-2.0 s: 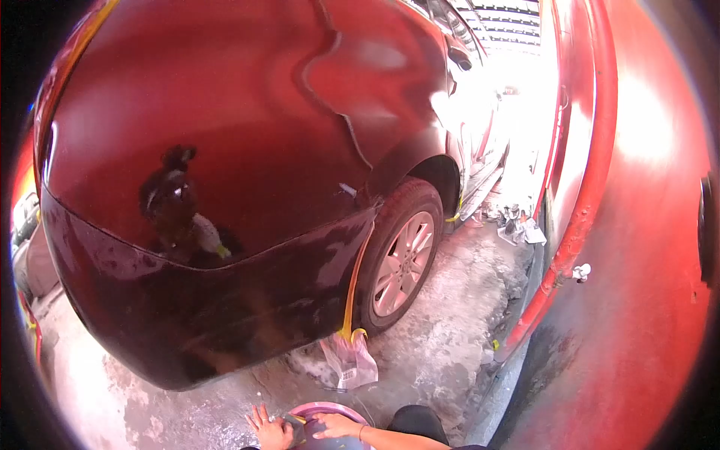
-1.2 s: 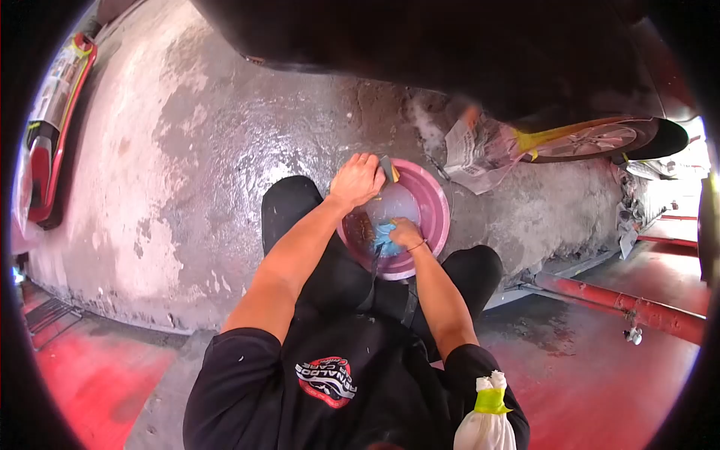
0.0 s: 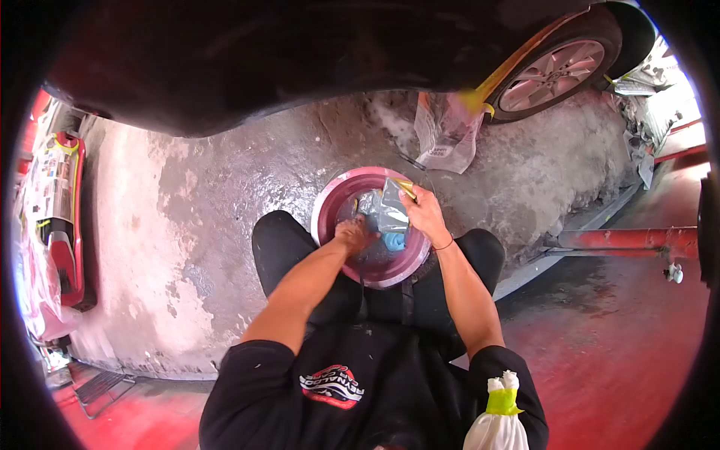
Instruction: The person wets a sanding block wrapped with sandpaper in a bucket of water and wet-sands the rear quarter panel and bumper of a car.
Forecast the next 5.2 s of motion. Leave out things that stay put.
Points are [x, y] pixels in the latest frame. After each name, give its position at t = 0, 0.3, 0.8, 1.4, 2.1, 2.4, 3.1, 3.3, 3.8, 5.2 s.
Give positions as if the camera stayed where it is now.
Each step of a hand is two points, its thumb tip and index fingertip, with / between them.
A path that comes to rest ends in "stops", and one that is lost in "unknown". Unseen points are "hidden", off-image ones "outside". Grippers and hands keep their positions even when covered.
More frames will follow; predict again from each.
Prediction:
grey sandpaper sheet with yellow backing: [395, 205] [395, 211] [389, 187] [371, 197] [366, 205] [371, 212] [363, 206] [367, 197] [374, 204] [374, 199]
brown sanding block: [368, 228] [371, 221] [379, 206] [384, 200] [375, 208] [379, 209] [407, 187] [401, 188] [382, 204] [369, 201]
left hand: [371, 236]/[357, 227] [354, 244]/[355, 235] [371, 197]/[370, 193] [370, 205]/[368, 192] [354, 197]/[361, 194] [361, 202]/[369, 195] [361, 204]/[356, 203] [355, 202]/[355, 194] [362, 196]/[372, 195] [367, 212]/[363, 183]
right hand: [399, 193]/[399, 187] [395, 190]/[408, 205] [390, 193]/[385, 186] [383, 211]/[393, 186] [379, 220]/[377, 196] [382, 220]/[380, 194] [407, 190]/[411, 174] [406, 196]/[412, 174] [382, 217]/[390, 196] [378, 222]/[380, 205]

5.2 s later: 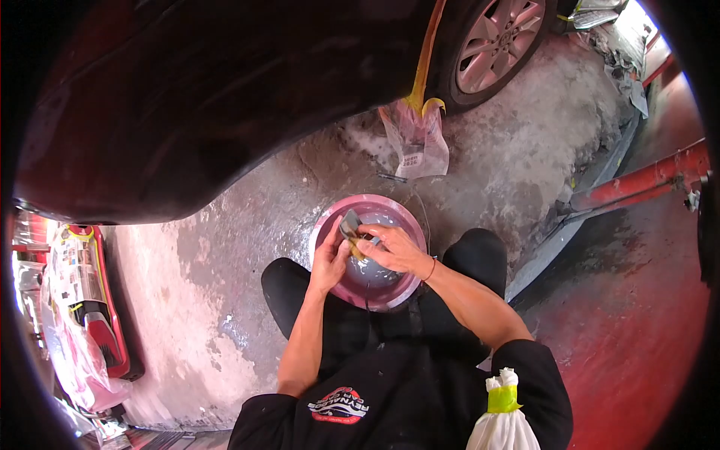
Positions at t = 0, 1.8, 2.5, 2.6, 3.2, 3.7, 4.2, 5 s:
grey sandpaper sheet with yellow backing: [352, 228] hidden [88, 75] hidden hidden hidden hidden hidden

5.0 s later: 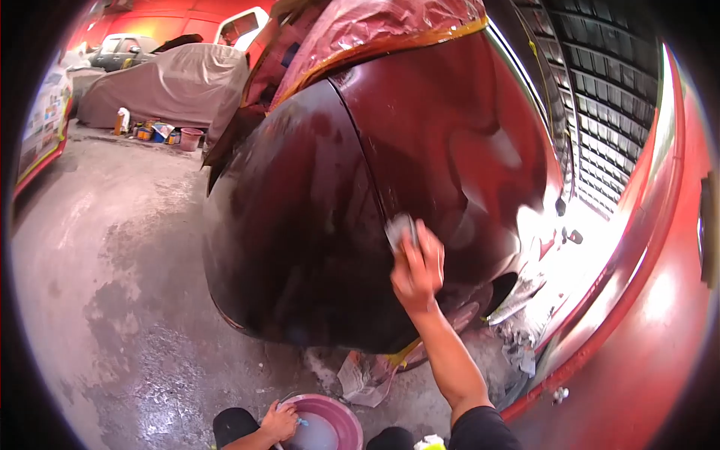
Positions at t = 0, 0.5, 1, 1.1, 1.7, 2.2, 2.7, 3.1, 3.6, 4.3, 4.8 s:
grey sandpaper sheet with yellow backing: [399, 231] [420, 270] [404, 223] [409, 244] [387, 155] [390, 179] [374, 118] [429, 219] [477, 205] [509, 229] [475, 299]
brown sanding block: hidden hidden [407, 230] [405, 223] [390, 167] [393, 187] [377, 132] hidden hidden hidden hidden
blue cloth: [302, 422] [301, 421] [301, 420] [301, 421] [301, 420] [301, 421] [301, 419] [301, 419] [302, 419] [305, 420] [467, 212]
left hand: [298, 425]/[295, 416] [297, 424]/[295, 416] [299, 423]/[296, 415] [298, 424]/[295, 416] [297, 424]/[294, 416] [297, 424]/[294, 416] [297, 424]/[294, 416] [298, 423]/[294, 415] [298, 422]/[295, 414] [306, 423]/[300, 413] [452, 240]/[473, 218]
right hand: [402, 246]/[406, 230] [422, 264]/[421, 255] [405, 250]/[410, 235] [407, 256]/[410, 242] [392, 197]/[398, 176] [382, 188]/[392, 169] [380, 160]/[387, 136] [427, 239]/[432, 223] [477, 219]/[488, 216] [503, 231]/[510, 233] [471, 302]/[478, 297]

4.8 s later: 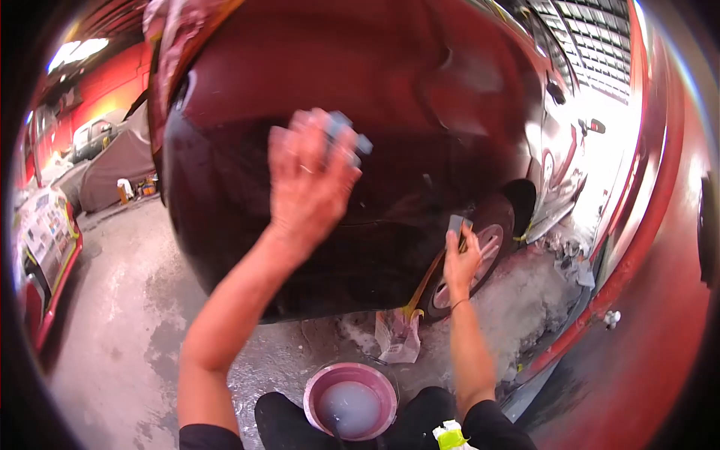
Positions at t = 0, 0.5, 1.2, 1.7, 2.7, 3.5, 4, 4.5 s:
grey sandpaper sheet with yellow backing: [458, 226] [487, 229] [442, 175] [463, 166] [487, 134] [438, 115] [399, 171] [471, 174]
blue cloth: [345, 137] [439, 212] [335, 393] stops
left hand: [349, 174]/[350, 141] [430, 245]/[445, 227] [328, 399]/[331, 392] [325, 395]/[329, 388] stops
right hand: [452, 232]/[462, 224] [480, 236]/[493, 228] [428, 187]/[440, 178] [451, 175]/[462, 174] [475, 137]/[484, 137] [436, 127]/[450, 125] [403, 177]/[418, 166] [459, 183]/[467, 183]

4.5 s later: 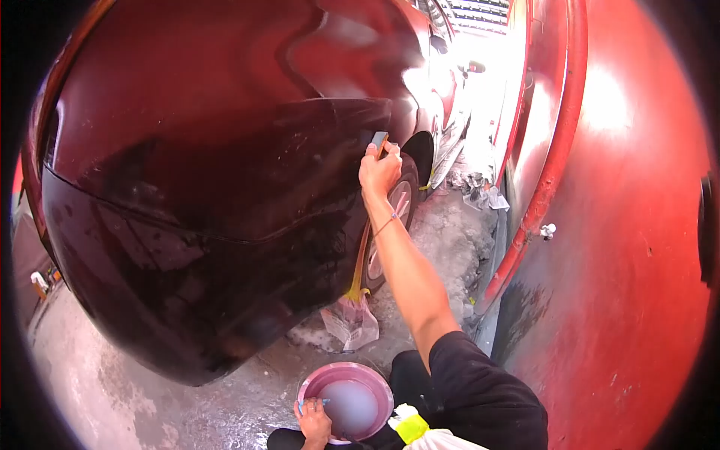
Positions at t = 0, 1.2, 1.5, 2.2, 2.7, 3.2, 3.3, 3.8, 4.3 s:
grey sandpaper sheet with yellow backing: [379, 141] [346, 149] [319, 203] [325, 206] [338, 195] [307, 207] [334, 197] [271, 223] [278, 223]
brown sanding block: hidden hidden [325, 206] [330, 208] [343, 197] [312, 212] [339, 198] [277, 225] [284, 225]
blue cloth: [323, 402] [322, 403] [321, 401] [303, 406] stops
right hand: [369, 153]/[377, 150] [338, 167]/[347, 151] [329, 205]/[324, 193] [334, 212]/[326, 207] [345, 202]/[337, 196] [324, 211]/[314, 209] [337, 204]/[328, 201] [296, 225]/[282, 224] [294, 221]/[284, 219]

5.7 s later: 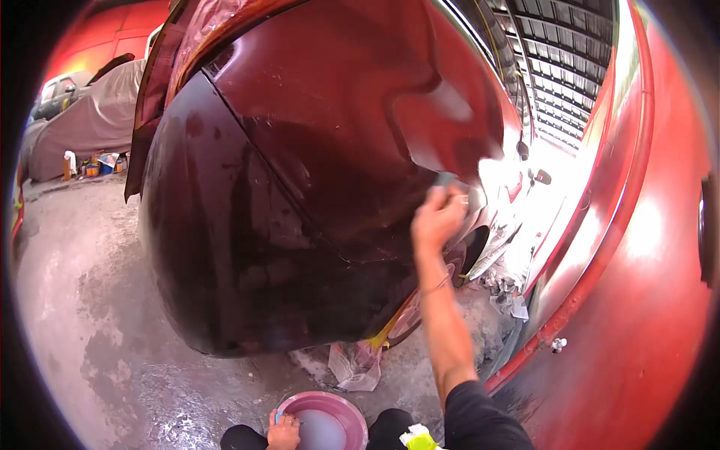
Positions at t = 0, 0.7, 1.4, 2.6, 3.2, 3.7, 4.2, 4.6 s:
grey sandpaper sheet with yellow backing: [446, 181] [373, 139] [315, 161] [268, 140] [330, 184] [306, 122] [354, 246] [371, 252]
brown sanding block: hidden hidden [320, 174] [276, 154] [296, 142] [312, 133] [353, 215] [374, 259]
right hand: [440, 186]/[452, 182] [379, 169]/[394, 155] [329, 194]/[329, 175] [275, 174]/[272, 147] [337, 218]/[335, 202] [320, 164]/[317, 137] [352, 244]/[352, 234] [374, 250]/[371, 243]

